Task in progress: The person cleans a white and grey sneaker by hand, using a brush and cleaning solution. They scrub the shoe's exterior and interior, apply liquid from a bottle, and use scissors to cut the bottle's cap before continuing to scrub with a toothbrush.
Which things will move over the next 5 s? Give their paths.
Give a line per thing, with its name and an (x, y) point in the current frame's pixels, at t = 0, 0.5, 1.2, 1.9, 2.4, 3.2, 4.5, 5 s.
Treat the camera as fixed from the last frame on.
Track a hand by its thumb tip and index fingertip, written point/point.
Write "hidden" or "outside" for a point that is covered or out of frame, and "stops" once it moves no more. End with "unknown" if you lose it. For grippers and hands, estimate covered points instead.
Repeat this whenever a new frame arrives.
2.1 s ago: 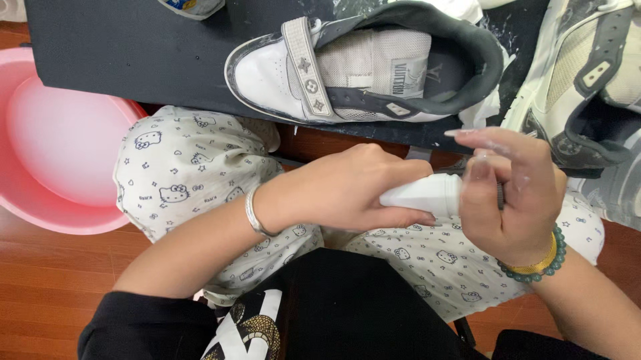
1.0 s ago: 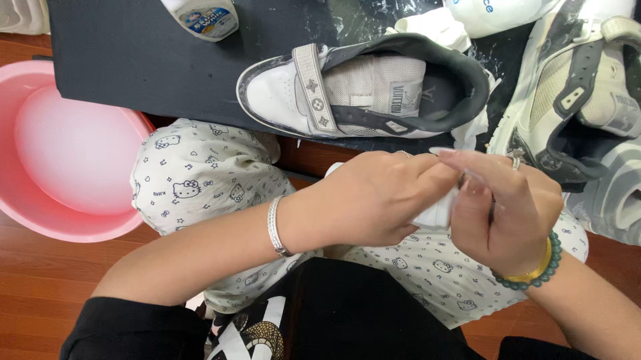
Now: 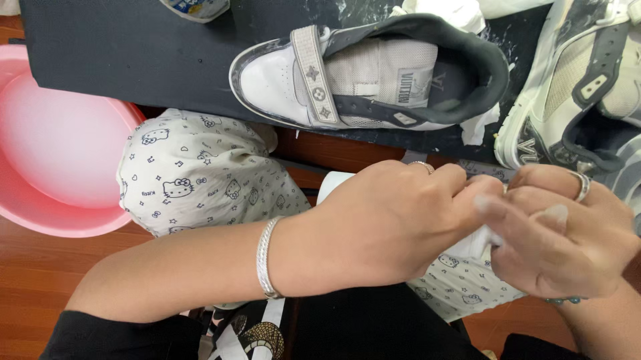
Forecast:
white plastic cleaner bottle: (401, 215) (451, 198) (416, 118) (425, 132) (428, 137) (434, 151) (459, 117) (449, 164)
blue brush cap: hidden (509, 186) (462, 82) (486, 93) (482, 103) (481, 132) hidden hidden
green-handled scissors: hidden hidden hidden hidden (502, 202) (485, 218) (555, 179) (536, 155)
left hand: (440, 228)/(461, 205) (431, 217)/(443, 179) (433, 145)/(424, 94) (467, 175)/(458, 117) (462, 162)/(439, 116) (423, 169)/(418, 129) (445, 165)/(442, 118) (481, 181)/(498, 126)
right hand: (517, 207)/(482, 186) (523, 197)/(507, 135) (618, 141)/(622, 128) unknown

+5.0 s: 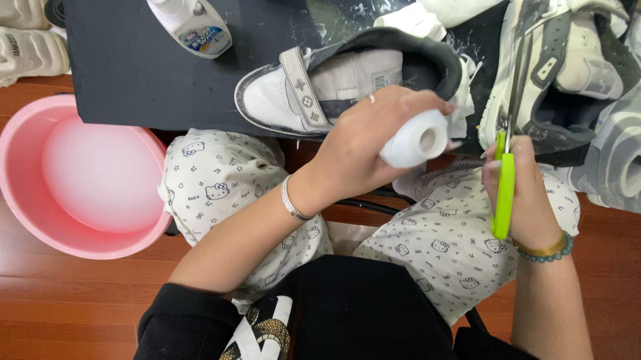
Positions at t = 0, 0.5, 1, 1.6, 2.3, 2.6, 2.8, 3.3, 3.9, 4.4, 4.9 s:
white plastic cleaner bottle: (413, 142) (413, 180) (373, 125) (348, 103) (338, 72) (339, 74) (337, 56) (305, 7) outside (316, 20) (316, 20)
blue brush cap: hidden hidden hidden hidden (587, 125) (630, 113) (617, 127) (496, 109) (493, 122) (464, 121) (496, 111)
green-handled scissors: (507, 140) (502, 142) (468, 131) (447, 116) stops
white and grey sneaker: (346, 80) (346, 80) (346, 80) (346, 80) (346, 80) (346, 80) (346, 80) (346, 80) (346, 80) (346, 80) (359, 76)
left hand: (443, 155)/(442, 104) (443, 178)/(465, 163) (411, 118)/(417, 75) (387, 102)/(377, 57) (376, 85)/(354, 36) (376, 82)/(360, 34) (378, 72)/(364, 22) (346, 28)/outside (342, 1)/outside (393, 151)/(375, 95) (387, 116)/(378, 85)
right hand: (490, 157)/(494, 156) (482, 154)/(497, 155) (458, 151)/(479, 150) outside (599, 135)/(600, 128) (612, 123)/(633, 119) (588, 139)/(611, 128) (475, 123)/(494, 107) (471, 124)/(492, 113) (448, 131)/(464, 108) (484, 127)/(488, 107)

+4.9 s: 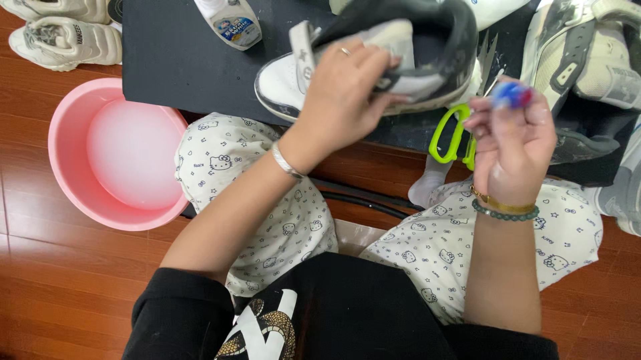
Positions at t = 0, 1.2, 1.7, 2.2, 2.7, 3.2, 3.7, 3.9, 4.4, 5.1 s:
blue brush cap: (511, 96) (445, 81) (422, 96) (493, 84) (490, 139) (488, 186) (428, 189) (425, 170) (374, 180) (408, 181)
white and grey sneaker: (376, 58) (373, 98) (372, 97) (387, 96) (451, 122) (405, 150) (389, 117) (387, 115) (383, 105) (375, 114)
left hand: (400, 97)/(392, 64) (387, 46)/(380, 36) (388, 40)/(383, 39) (400, 53)/(389, 45) (426, 207)/(422, 165) (355, 184)/(360, 181) (333, 130)/(331, 129) (337, 117)/(335, 119) (321, 119)/(333, 110) (331, 199)/(329, 171)
right hand: (497, 111)/(503, 92) (431, 92)/(454, 65) (404, 108)/(433, 73) (485, 88)/(495, 66) (533, 121)/(496, 96) (522, 198)/(473, 181) (433, 212)/(430, 175) (428, 190)/(428, 156) (366, 191)/(380, 169) (423, 193)/(402, 173)

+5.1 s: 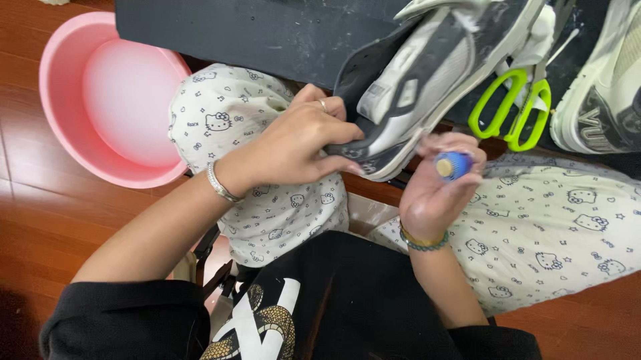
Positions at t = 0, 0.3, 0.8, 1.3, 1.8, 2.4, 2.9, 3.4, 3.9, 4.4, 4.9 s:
blue brush cap: (452, 165) (489, 171) (499, 147) (454, 142) (437, 158) (433, 151) (480, 147) (482, 153) (478, 165) (459, 156) (475, 153)
white and grey sneaker: (426, 80) (446, 78) (449, 82) (436, 82) (441, 89) (437, 85) (429, 93) (431, 92) (432, 91) (407, 93) (392, 93)
left hand: (358, 179)/(358, 146) (420, 161)/(413, 132) (426, 144)/(425, 129) (394, 158)/(406, 133) (396, 164)/(405, 138) (398, 151)/(407, 130) (390, 135)/(399, 118) (393, 144)/(396, 121) (388, 158)/(394, 132) (377, 130)/(384, 108) (375, 125)/(379, 102)
right hand: (471, 181)/(444, 155) (499, 187)/(493, 163) (507, 159)/(516, 152) (462, 140)/(478, 142) (434, 162)/(456, 159) (415, 166)/(437, 161) (489, 150)/(501, 146) (506, 152)/(500, 145) (487, 166)/(474, 157) (446, 155)/(450, 130) (470, 153)/(460, 126)

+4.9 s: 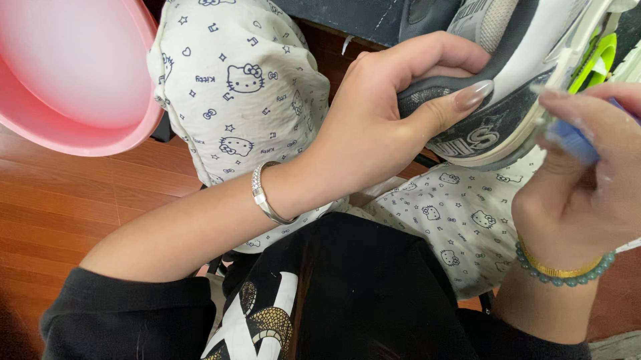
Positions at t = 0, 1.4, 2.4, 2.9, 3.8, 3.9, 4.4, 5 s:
blue brush cap: (573, 140) hidden (444, 184) outside outside outside outside outside
white and grey sneaker: (511, 55) (523, 54) (513, 8) (489, 11) (505, 6) (506, 4) (506, 7) (507, 26)
white wipe: hidden hidden outside outside outside outside (588, 79) (483, 165)
left hand: (476, 97)/(480, 66) (487, 63)/(490, 33) (451, 73)/(464, 45) (417, 68)/(432, 48) (431, 95)/(397, 97) (439, 91)/(400, 94) (476, 104)/(458, 106) (459, 129)/(432, 117)

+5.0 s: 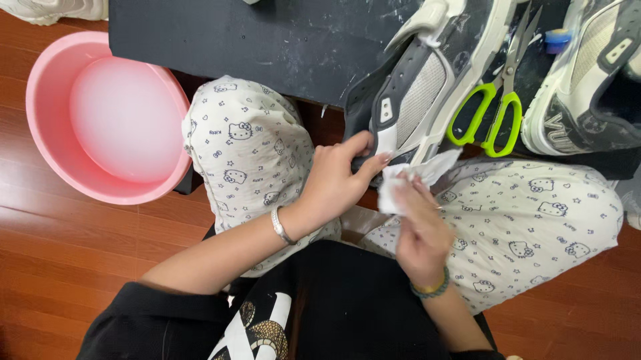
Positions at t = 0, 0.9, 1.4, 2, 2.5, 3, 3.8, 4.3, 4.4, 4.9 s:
white and grey sneaker: (426, 85) (406, 81) (412, 83) (406, 74) (369, 50) (351, 34) (342, 33) stops
white wipe: (411, 182) (460, 146) (414, 135) (378, 218) (464, 153) (528, 35) (538, 5) outside stops
toothbrush: hidden hidden outside outside outside outside (457, 16) outside outside outside
left hand: (388, 157)/(374, 151) (368, 147)/(357, 156) (369, 153)/(365, 158) (373, 152)/(358, 153) (356, 109)/(323, 115) (322, 90)/(282, 89) outside outside outside outside
right hand: (411, 205)/(403, 186) (470, 152)/(476, 124) (414, 166)/(400, 133) (410, 230)/(404, 210) (483, 163)/(561, 125) (552, 66)/(579, 43) (454, 63)/(474, 36) (468, 49)/(483, 43) (474, 44)/(491, 39) (514, 30)/(524, 13)

